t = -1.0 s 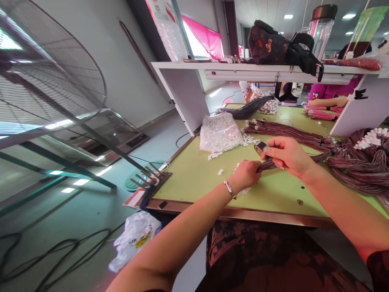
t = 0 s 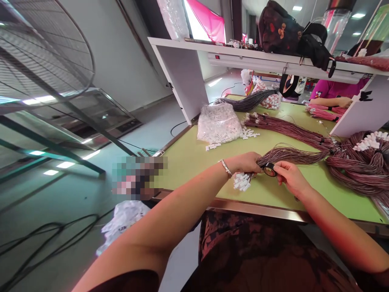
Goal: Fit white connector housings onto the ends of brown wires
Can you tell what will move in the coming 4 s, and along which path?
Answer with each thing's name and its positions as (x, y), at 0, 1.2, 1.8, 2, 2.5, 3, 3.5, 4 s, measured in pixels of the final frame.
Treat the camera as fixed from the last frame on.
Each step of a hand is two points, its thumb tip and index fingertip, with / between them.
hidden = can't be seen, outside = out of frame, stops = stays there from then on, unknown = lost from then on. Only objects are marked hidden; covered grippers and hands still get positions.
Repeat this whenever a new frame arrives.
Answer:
black tape roll: (270, 170) (265, 161) (267, 162) (263, 165) (258, 140) (257, 160) (257, 158) hidden
brown wire bundle with white connectors: (283, 154) (285, 150) (285, 152) (283, 152) (273, 150) (272, 146) (269, 147) (275, 149)
left hand: (262, 174)/(267, 173) (261, 160)/(260, 159) (258, 163)/(259, 161) (255, 164)/(259, 161) (257, 154)/(258, 155) (256, 154)/(254, 156) (252, 154)/(253, 160) (255, 159)/(255, 162)
right hand: (273, 167)/(274, 172) (266, 157)/(270, 164) (264, 168)/(267, 171) (263, 173)/(268, 177) (250, 131)/(257, 140) (255, 158)/(256, 162) (254, 160)/(254, 163) (247, 168)/(250, 172)

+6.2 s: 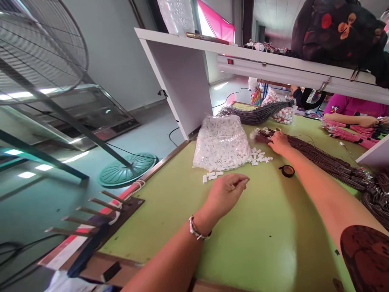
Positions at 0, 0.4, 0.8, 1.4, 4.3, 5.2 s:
brown wire bundle with bare terminals: (298, 148) (307, 169) (304, 190) (288, 184) (293, 188) (300, 174)
brown wire lead: hidden hidden (274, 216) (270, 215) (273, 218) (274, 181)
left hand: (245, 181)/(249, 183) (278, 201)/(274, 175) (262, 175)/(268, 180) (255, 172)/(266, 177) (257, 173)/(261, 184) (267, 181)/(263, 179)
right hand: (269, 141)/(271, 142) (290, 165)/(288, 162) (277, 206)/(271, 183) (279, 186)/(270, 185) unknown

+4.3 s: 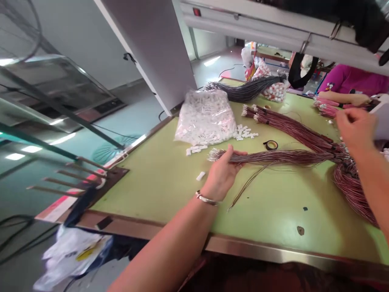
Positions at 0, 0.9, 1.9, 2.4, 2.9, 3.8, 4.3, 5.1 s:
brown wire bundle with bare terminals: (270, 157) (282, 150) (283, 171) (282, 170) (281, 163) (276, 168) (285, 165) (285, 165)
brown wire lead: (249, 182) (256, 153) (265, 189) (265, 189) (265, 189) (265, 189) (257, 184) (262, 155)
white connector housing: hidden hidden hidden hidden hidden hidden (231, 138) (240, 149)
left hand: (235, 142)/(240, 153) (243, 149)/(242, 149) (223, 131)/(222, 122) (228, 118)/(226, 115) (218, 128)/(225, 126) (207, 165)/(208, 166) (234, 133)/(227, 136) (239, 148)/(240, 147)

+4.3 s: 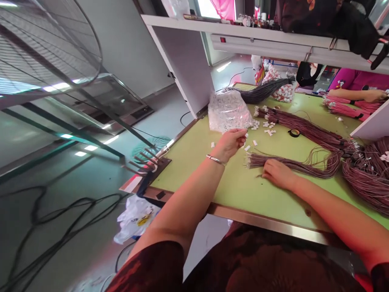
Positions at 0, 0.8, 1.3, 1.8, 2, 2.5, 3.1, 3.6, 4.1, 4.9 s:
brown wire lead: (267, 175) (271, 150) (270, 148) (268, 149) (268, 150) (268, 150) (268, 151) (271, 154) stops
white connector housing: (246, 135) (253, 143) (254, 146) (255, 144) (255, 145) (256, 146) (255, 146) (259, 150) stops
left hand: (249, 130)/(243, 133) (252, 143)/(253, 142) (255, 146)/(258, 145) (254, 143)/(251, 145) (254, 146)/(253, 145) (255, 144)/(256, 146) (257, 146)/(256, 144) (259, 151)/(256, 153) (257, 156)/(259, 158) (262, 154)/(260, 153)
right hand: (263, 176)/(266, 175) (263, 145)/(261, 144) (265, 145)/(267, 148) (264, 145)/(264, 150) (263, 146)/(264, 152) (263, 146)/(264, 152) (263, 148)/(265, 154) (263, 151)/(265, 156) (263, 157)/(266, 160) (265, 155)/(266, 158)

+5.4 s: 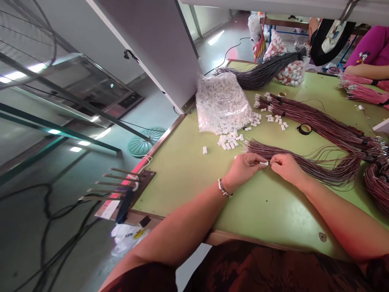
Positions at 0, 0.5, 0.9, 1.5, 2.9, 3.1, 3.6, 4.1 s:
brown wire lead: (279, 165) (279, 165) (277, 165) (277, 163) (279, 166) (277, 167) (275, 185) (269, 172)
white connector housing: (264, 163) (267, 163) (264, 161) (263, 161) (266, 164) (264, 165) (258, 188) (252, 167)
white connector housing: hidden hidden hidden hidden hidden hidden (237, 157) (249, 150)
left hand: (265, 166)/(267, 165) (270, 165)/(268, 166) (267, 158)/(262, 163) (267, 158)/(262, 164) (267, 165)/(264, 166) (264, 167)/(263, 169) (240, 160)/(240, 157) (250, 153)/(250, 153)
right hand: (272, 165)/(273, 169) (271, 165)/(272, 170) (273, 164)/(271, 165) (272, 163)/(271, 165) (270, 167)/(272, 169) (270, 165)/(272, 169) (263, 171)/(262, 168) (266, 167)/(266, 165)

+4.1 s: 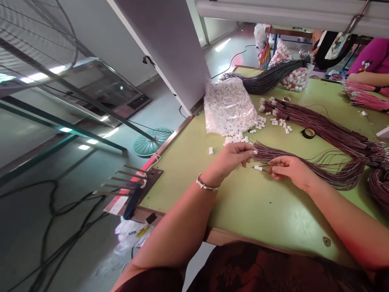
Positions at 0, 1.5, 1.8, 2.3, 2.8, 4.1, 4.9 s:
brown wire lead: (274, 173) (278, 193) stops
white connector housing: (258, 168) (261, 195) stops
white connector housing: (255, 152) (268, 164) (271, 167) (271, 167) (264, 184) (255, 191) (255, 191)
brown wire lead: hidden (279, 166) (281, 169) (282, 169) (276, 178) (273, 192) (273, 192)
white connector housing: hidden hidden hidden hidden hidden (237, 148) (262, 162)
left hand: (256, 154)/(255, 154) (269, 164)/(266, 166) (270, 168)/(268, 169) (268, 168)/(269, 170) (263, 184)/(264, 187) (236, 149)/(238, 148) (263, 162)/(261, 159)
right hand: (272, 168)/(271, 166) (273, 169)/(274, 171) (275, 170)/(274, 174) (275, 170)/(276, 174) (272, 173)/(273, 178) (270, 163)/(270, 164) (272, 166)/(274, 168)

